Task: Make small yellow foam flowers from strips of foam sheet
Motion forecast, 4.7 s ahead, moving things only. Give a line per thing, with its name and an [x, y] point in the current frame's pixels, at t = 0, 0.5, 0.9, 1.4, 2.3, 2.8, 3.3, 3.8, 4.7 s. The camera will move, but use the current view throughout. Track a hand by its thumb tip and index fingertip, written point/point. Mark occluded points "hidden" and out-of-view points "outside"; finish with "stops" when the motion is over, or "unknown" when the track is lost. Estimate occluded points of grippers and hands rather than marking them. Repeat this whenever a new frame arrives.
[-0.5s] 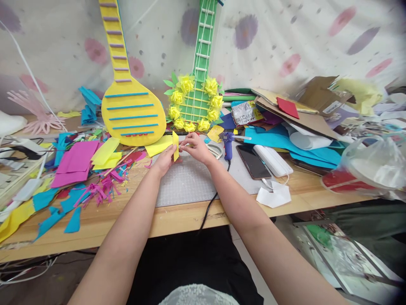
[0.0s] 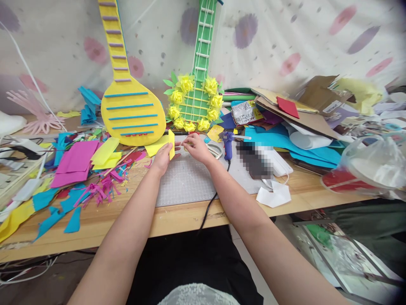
left hand: [173, 142]/[179, 143] [175, 142]/[180, 144] [175, 143]/[179, 144] [173, 142]/[178, 144] [173, 140]/[178, 141] [178, 144]/[182, 143] [180, 145]/[185, 143] [180, 145]/[185, 143] [183, 147]/[187, 145]

